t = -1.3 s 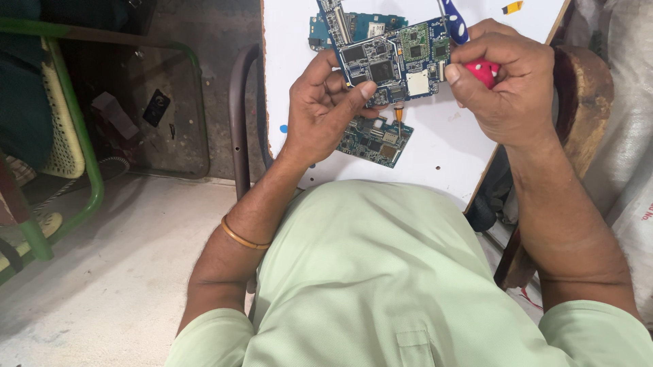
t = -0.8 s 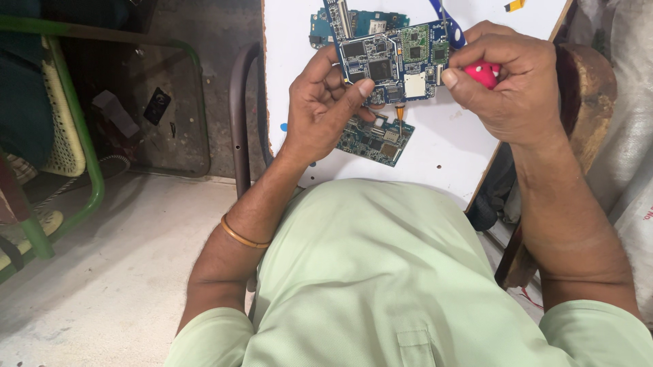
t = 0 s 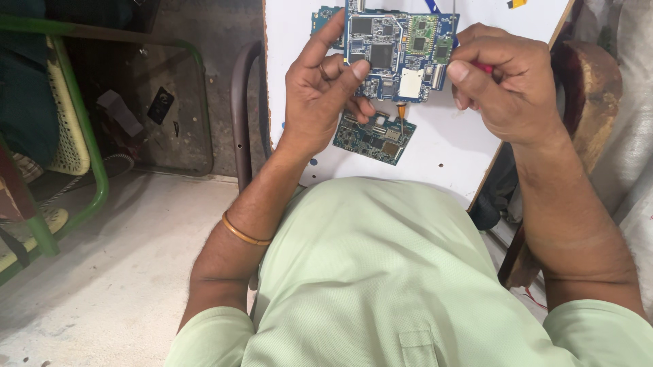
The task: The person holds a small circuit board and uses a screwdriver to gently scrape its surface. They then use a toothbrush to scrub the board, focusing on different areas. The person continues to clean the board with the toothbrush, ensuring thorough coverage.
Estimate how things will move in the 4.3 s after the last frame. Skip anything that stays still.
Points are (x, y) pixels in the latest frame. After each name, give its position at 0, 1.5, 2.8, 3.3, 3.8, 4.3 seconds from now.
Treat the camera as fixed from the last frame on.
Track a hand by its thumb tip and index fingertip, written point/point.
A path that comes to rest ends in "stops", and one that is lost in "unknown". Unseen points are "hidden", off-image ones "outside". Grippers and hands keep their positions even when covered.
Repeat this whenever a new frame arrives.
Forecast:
blue L-shaped circuit board: (393, 55) (408, 41) (398, 36) (406, 54) (402, 48) (400, 41)
pink and blue toothbrush: (477, 65) (489, 63) (488, 60) (501, 46) (495, 48) (476, 61)
left hand: (363, 68)/(346, 12) (361, 73)/(355, 25) (352, 70)/(350, 28) (354, 70)/(360, 35) (351, 68)/(355, 33) (349, 67)/(350, 30)
right hand: (452, 69)/(447, 79) (461, 54)/(460, 72) (461, 55)/(455, 63) (488, 41)/(475, 40) (479, 45)/(467, 41) (441, 73)/(453, 56)

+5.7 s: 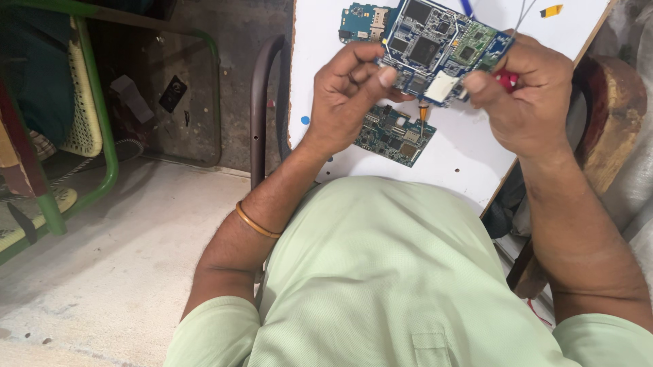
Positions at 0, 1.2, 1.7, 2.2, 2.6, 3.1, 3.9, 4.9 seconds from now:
blue L-shaped circuit board: (439, 51) (405, 75) (427, 93) (417, 92) (410, 78) (414, 81) (409, 83) (362, 63)
pink and blue toothbrush: (502, 77) (554, 65) (550, 63) (541, 66) (531, 66) (535, 64) (527, 65) (491, 40)
left hand: (386, 75)/(391, 52) (364, 57)/(377, 43) (390, 76)/(401, 57) (383, 69)/(396, 48) (379, 48)/(395, 36) (381, 51)/(396, 35) (379, 52)/(394, 52) (320, 41)/(341, 51)
right hand: (471, 74)/(476, 82) (588, 46)/(568, 33) (486, 78)/(506, 45) (484, 67)/(492, 59) (479, 71)/(492, 42) (476, 75)/(496, 45) (468, 80)/(489, 50) (473, 75)/(484, 53)

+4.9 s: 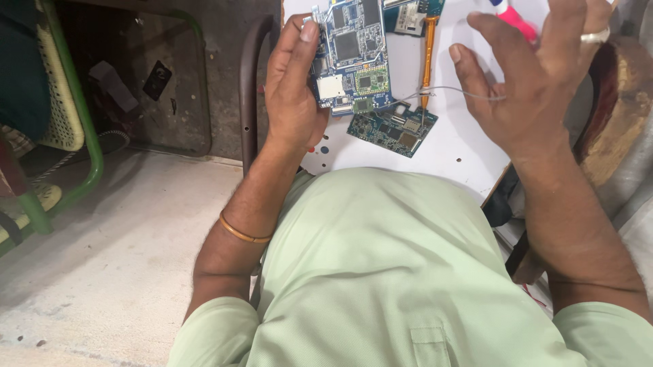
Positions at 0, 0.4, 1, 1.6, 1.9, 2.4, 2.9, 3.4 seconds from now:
blue L-shaped circuit board: (353, 53) (357, 62) (378, 66) (388, 70) (388, 71) (390, 83) (397, 93) (393, 102)
orange metal screwdriver: (428, 67) (428, 67) (452, 75) (482, 84) (490, 82) (551, 50) (546, 43) (534, 40)
left hand: (308, 31)/(331, 41) (313, 42)/(335, 48) (339, 53)/(356, 48) (351, 56)/(370, 42) (352, 59)/(370, 45) (357, 64)/(377, 52) (365, 74)/(381, 61) (360, 77)/(373, 81)
right hand: (469, 64)/(481, 41) (415, 90)/(438, 81) (607, 34)/(611, 27) (472, 78)/(476, 62) (483, 75)/(483, 60) (573, 52)/(560, 41) (464, 73)/(493, 45) (463, 65)/(483, 53)

